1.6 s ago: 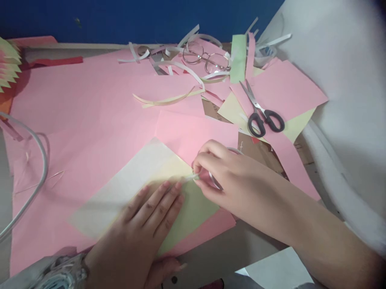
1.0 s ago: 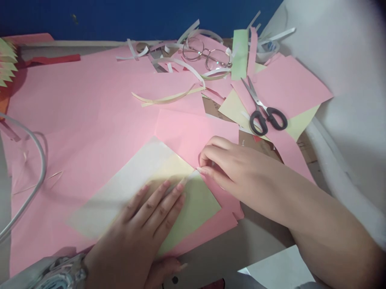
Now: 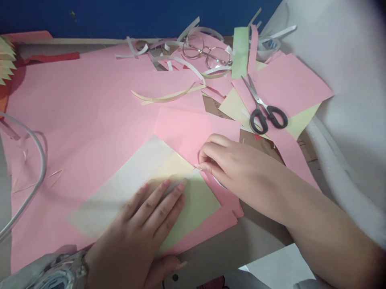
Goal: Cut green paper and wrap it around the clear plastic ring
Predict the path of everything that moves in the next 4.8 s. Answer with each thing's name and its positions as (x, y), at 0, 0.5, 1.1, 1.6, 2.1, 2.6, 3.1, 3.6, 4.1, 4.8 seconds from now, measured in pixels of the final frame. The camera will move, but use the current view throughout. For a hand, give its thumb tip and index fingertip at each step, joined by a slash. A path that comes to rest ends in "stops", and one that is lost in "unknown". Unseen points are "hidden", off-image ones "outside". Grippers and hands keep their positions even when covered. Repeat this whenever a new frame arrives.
left hand: (184, 251)/(189, 199) (182, 259)/(182, 210) (183, 253)/(188, 213) (180, 253)/(187, 202) (181, 255)/(186, 203) (178, 252)/(185, 204) (197, 264)/(189, 200) (196, 248)/(191, 197) (190, 257)/(187, 202) (185, 234)/(186, 201)

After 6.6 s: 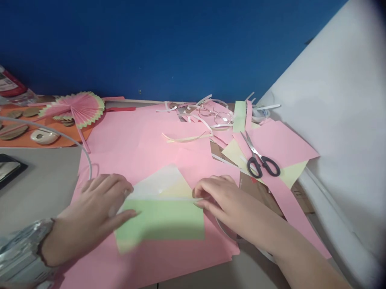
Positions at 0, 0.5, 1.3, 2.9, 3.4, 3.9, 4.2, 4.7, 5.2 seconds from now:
green paper sheet: (162, 222) (179, 224) (182, 221) (175, 209) (170, 201) (173, 204) (177, 205) (183, 200) (192, 195)
thin white tape ring: (229, 226) (232, 223) (208, 174) stops
black-handled scissors: (256, 155) (256, 155) (256, 155) hidden (205, 191) (215, 223) (208, 207) (197, 184) (199, 185)
left hand: (134, 210)/(130, 194) (205, 205)/(195, 201) (197, 197)/(190, 205) (192, 174)/(181, 186) (186, 162)/(180, 177) (185, 166)/(173, 182) (184, 167)/(176, 183) (187, 170)/(184, 183) (191, 172)/(187, 189)
right hand: (200, 198)/(200, 202) (204, 198)/(196, 195) (228, 161)/(210, 157) unknown

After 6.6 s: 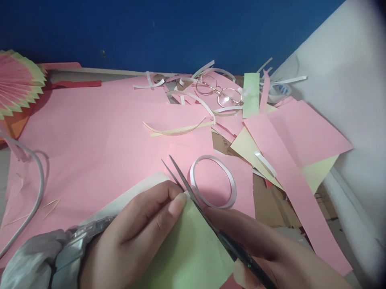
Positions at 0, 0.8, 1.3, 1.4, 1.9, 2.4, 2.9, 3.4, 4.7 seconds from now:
green paper sheet: (190, 255) (187, 258) (185, 257) (184, 257) (184, 259) (182, 262) (179, 261) stops
black-handled scissors: (208, 222) (208, 220) (206, 220) (206, 219) (206, 219) (207, 220) (206, 219) (205, 216) (203, 213)
left hand: (184, 199)/(182, 223) (184, 200)/(182, 223) (185, 199)/(182, 223) (185, 199)/(182, 223) (185, 196)/(178, 223) (185, 197)/(179, 222) (183, 198)/(180, 221) (183, 197)/(182, 215) (183, 193)/(183, 215)
right hand: (205, 255)/(178, 209) (210, 261)/(181, 206) (211, 252)/(186, 202) (211, 252)/(187, 203) (211, 258)/(187, 204) (209, 247)/(185, 203) (205, 245)/(180, 200) (211, 246)/(186, 205) (208, 244)/(184, 195)

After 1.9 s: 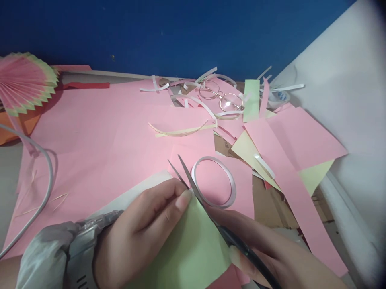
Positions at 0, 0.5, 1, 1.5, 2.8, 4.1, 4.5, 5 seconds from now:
green paper sheet: (188, 250) (187, 253) (184, 252) (183, 251) (181, 251) (179, 252) stops
black-handled scissors: (209, 215) (209, 216) (209, 215) (207, 213) (205, 210) (203, 209) (201, 209) (199, 205)
left hand: (190, 193)/(181, 218) (189, 194)/(182, 217) (188, 195)/(184, 217) (188, 194)/(186, 212) (187, 191)/(186, 211) (185, 192)/(186, 211) (184, 190)/(182, 213) (183, 194)/(182, 215)
right hand: (213, 251)/(190, 201) (211, 241)/(188, 200) (208, 237)/(183, 197) (213, 240)/(189, 203) (210, 238)/(188, 193) (209, 236)/(187, 213) (205, 241)/(183, 209) (206, 235)/(186, 210)

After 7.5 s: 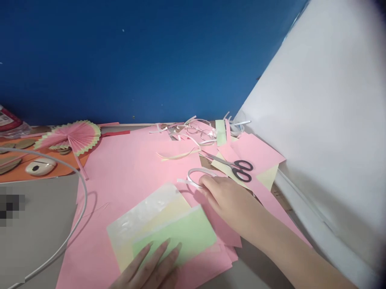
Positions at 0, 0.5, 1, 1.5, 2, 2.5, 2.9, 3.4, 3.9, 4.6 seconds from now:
green paper sheet: hidden (171, 238) (171, 238) (171, 238) (166, 249) (188, 217) stops
thin white tape ring: (202, 180) (194, 196) (201, 209) (208, 204) (208, 203) (201, 198) (198, 197) stops
right hand: (208, 189)/(205, 192) (208, 215)/(197, 222) (202, 227)/(210, 238) (183, 233)/(174, 226) (179, 225)/(182, 238) (163, 226)/(161, 238) (157, 226)/(158, 237) stops

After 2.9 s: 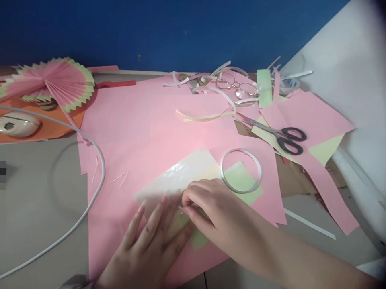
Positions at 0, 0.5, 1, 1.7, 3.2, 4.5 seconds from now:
left hand: (181, 261)/(193, 223) (174, 256)/(190, 223) (186, 284)/(185, 219) (185, 274)/(177, 219) (186, 273)/(179, 217) (165, 246)/(180, 211)

